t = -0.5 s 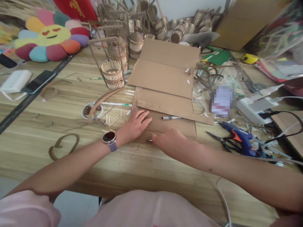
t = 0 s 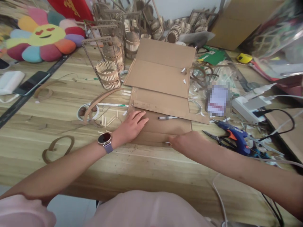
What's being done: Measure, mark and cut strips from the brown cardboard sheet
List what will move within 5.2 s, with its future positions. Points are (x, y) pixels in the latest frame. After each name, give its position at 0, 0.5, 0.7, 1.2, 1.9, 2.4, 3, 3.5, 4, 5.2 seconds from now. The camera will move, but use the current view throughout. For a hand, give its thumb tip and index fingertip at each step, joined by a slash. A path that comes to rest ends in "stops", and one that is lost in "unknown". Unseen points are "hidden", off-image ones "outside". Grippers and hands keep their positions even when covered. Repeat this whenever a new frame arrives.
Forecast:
yellow utility knife: (169, 143) (181, 143) (172, 142) (147, 142) (144, 143) (148, 144) (164, 140) (141, 143) (139, 144) (163, 140)
left hand: (142, 124)/(147, 120) (143, 124)/(148, 120) (148, 126)/(153, 123) (148, 128)/(154, 125) (150, 129)/(155, 124) stops
right hand: (178, 143)/(173, 142) (181, 144)/(181, 143) (174, 144)/(175, 143) (150, 145)/(153, 141) (160, 145)/(152, 144) (165, 144)/(156, 144) (165, 143)/(167, 143) (150, 143)/(147, 140) (152, 145)/(146, 140) (163, 143)/(166, 142)

